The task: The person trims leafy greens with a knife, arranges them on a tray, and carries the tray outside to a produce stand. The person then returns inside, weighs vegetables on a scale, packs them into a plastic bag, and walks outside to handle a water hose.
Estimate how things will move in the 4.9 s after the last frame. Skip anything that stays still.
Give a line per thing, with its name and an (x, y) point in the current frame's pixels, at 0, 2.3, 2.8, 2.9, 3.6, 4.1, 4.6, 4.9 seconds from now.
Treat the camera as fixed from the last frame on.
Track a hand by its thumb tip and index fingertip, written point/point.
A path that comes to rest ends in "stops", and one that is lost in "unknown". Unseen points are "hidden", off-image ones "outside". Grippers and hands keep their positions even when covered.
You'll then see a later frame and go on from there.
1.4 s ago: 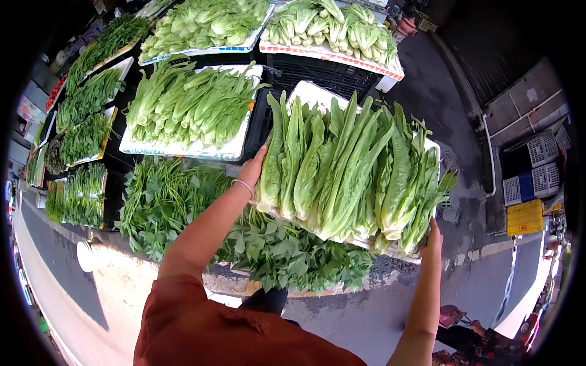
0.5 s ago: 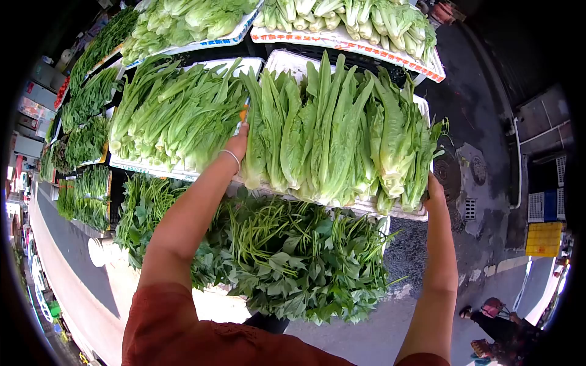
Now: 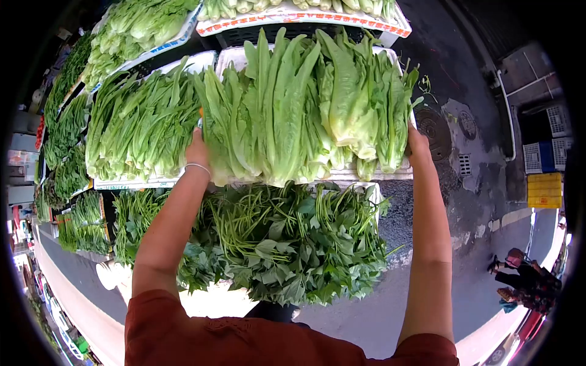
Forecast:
white foam tray of long lettuce: (307, 112) (288, 136) (288, 136) (288, 136) (288, 136) hidden hidden hidden
left hand: (195, 129)/(212, 136) (253, 364)/(248, 361) outside outside outside outside/(172, 365) (108, 340)/(110, 340) (87, 317)/(89, 317)
right hand: (404, 124)/(402, 134) (378, 296)/(378, 297) (269, 316)/(274, 314) (238, 315)/(247, 312) (160, 312)/(168, 315) (95, 324)/(98, 323) (96, 287)/(100, 291) (79, 277)/(82, 280)

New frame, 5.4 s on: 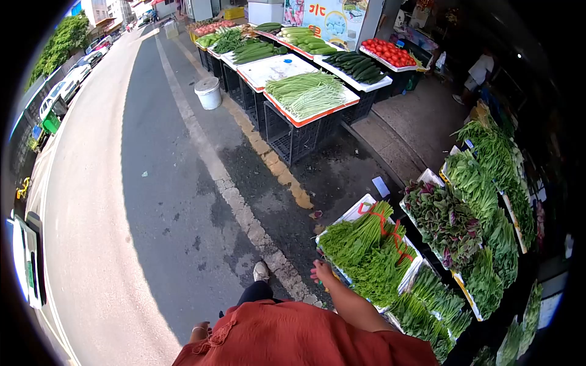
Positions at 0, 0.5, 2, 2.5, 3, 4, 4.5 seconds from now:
left hand: (208, 321)/(209, 324) (261, 138)/(260, 140) (398, 87)/(397, 89) (420, 68)/(419, 69) (425, 75)/(423, 76) (437, 64)/(438, 65) (448, 63)/(448, 64)
right hand: (315, 259)/(312, 264) (404, 273)/(394, 276) (451, 106)/(449, 109) (460, 102)/(457, 105) (463, 118)/(461, 118) (470, 95)/(470, 95) (462, 68)/(462, 68)

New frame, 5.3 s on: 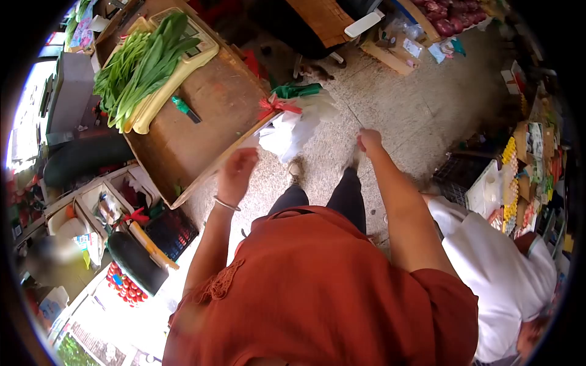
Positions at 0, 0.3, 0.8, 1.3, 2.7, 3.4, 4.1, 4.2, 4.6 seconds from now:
green plastic bag: (298, 91) (298, 91) (298, 91) (298, 91) (298, 91) (307, 81) (351, 25) (358, 11) (277, 30)
left hand: (253, 159)/(253, 154) (228, 116)/(219, 119) (228, 116)/(215, 121) (227, 119)/(216, 118) (228, 115)/(217, 116) (228, 116)/(219, 114) (227, 115)/(219, 117) (228, 110)/(221, 116) (256, 55)/(283, 63)
right hand: (355, 127)/(354, 131) (332, 135)/(332, 139) (316, 124)/(315, 125) (323, 104)/(329, 104) (340, 72)/(340, 72) (320, 77)/(325, 71) (373, 10)/(371, 8) outside (296, 23)/(290, 22)

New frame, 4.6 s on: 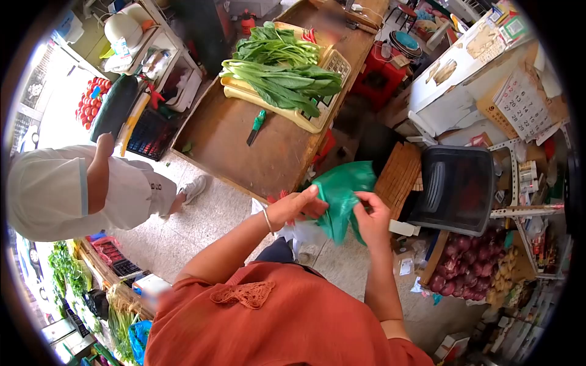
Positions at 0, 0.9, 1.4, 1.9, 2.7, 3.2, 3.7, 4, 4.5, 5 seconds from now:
green plastic bag: (342, 197) (201, 152) (153, 157) (199, 126) (227, 116) (229, 118) (225, 127) (218, 145) (228, 142) (243, 138)
handful of red chili peppers: (309, 38) (309, 38) (313, 42) (319, 33) (313, 31) (325, 38) (331, 39) stops
bunch of long-leaf lettuce: (282, 84) (282, 84) (282, 84) (282, 84) (282, 84) (282, 84) (276, 84) (261, 59) stops
left hand: (316, 191)/(320, 208) (185, 177)/(198, 169) (116, 173)/(111, 171) (193, 146)/(184, 143) (233, 131)/(226, 131) (236, 131)/(225, 135) (229, 143)/(221, 141) (218, 170)/(211, 163) (222, 167)/(216, 156) (241, 143)/(237, 138)
right hand: (357, 203)/(357, 197) (202, 150)/(204, 140) (305, 37)/(318, 33) (311, 35)/(318, 28) (313, 29)/(314, 25) (320, 31)/(326, 28) (255, 86)/(258, 65) (250, 53)/(252, 51) (266, 65)/(263, 73) (341, 92)/(334, 77)

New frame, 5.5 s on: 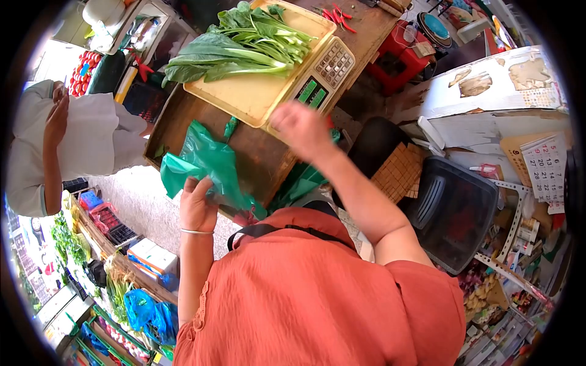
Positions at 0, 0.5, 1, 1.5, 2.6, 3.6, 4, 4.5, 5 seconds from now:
green plastic bag: (207, 168) (215, 159) (234, 160) (224, 165) (188, 172) (191, 164) (183, 166) (169, 177) (165, 176)
handful of red chili peppers: (337, 17) (337, 17) (337, 17) (337, 17) (337, 17) (326, 16) (343, 19) (231, 161) (155, 187)
bunch of long-leaf lettuce: (224, 58) (224, 58) (213, 52) (221, 39) (152, 217) (196, 161) (195, 156) (164, 178) (169, 184)
bunch of thin-stemmed leafy greens: (266, 31) (266, 31) (252, 27) (248, 25) (161, 194) hidden hidden (163, 171) (187, 188)
left hand: (208, 179)/(205, 170) (157, 217)/(144, 209) (217, 189)/(221, 163) (187, 176)/(176, 186) (128, 183)/(122, 164) (125, 188)/(119, 179) (127, 190)/(124, 183) (103, 185)/(111, 176) (88, 186)/(92, 169)
right hand: (281, 118)/(282, 109) (289, 116)/(288, 109) (251, 66)/(247, 12) (258, 53)/(259, 15) (204, 206)/(182, 172) (316, 15)/(338, 3) (338, 22)/(342, 17) (217, 156)/(201, 146) (245, 168)/(251, 149)

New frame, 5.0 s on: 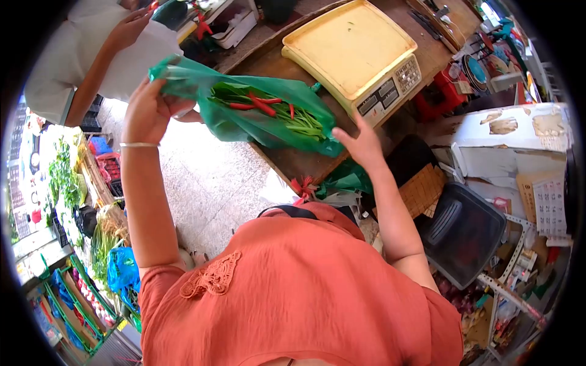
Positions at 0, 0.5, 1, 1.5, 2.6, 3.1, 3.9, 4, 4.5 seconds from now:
green plastic bag: (252, 108) (237, 81) (224, 87) (224, 87) hidden hidden hidden hidden hidden
handful of red chili peppers: (260, 104) (234, 76) (221, 90) (211, 103) hidden hidden hidden hidden hidden
bunch of long-leaf lettuce: (266, 112) (243, 93) (226, 106) (226, 106) hidden hidden hidden hidden hidden
bunch of thin-stemmed leafy greens: (295, 119) (255, 100) hidden hidden hidden hidden hidden hidden hidden
small green-handled knife: (315, 89) (315, 89) (303, 132) (258, 191) (209, 272) (181, 247) (123, 184) (117, 183) (107, 154)
left hand: (164, 74)/(178, 60) (187, 34)/(195, 27) (197, 148)/(177, 142) (226, 263)/(227, 262) (231, 309)/(232, 307) (279, 304)/(282, 302) (129, 254)/(132, 254) (120, 245)/(124, 244) (91, 206)/(94, 205)
right hand: (335, 129)/(341, 115) (318, 121)/(314, 110) (317, 142)/(319, 133) (269, 201)/(261, 195) (211, 268)/(211, 265) (183, 247)/(185, 245) (124, 185)/(127, 184) (118, 184)/(121, 183) (108, 157)/(110, 155)

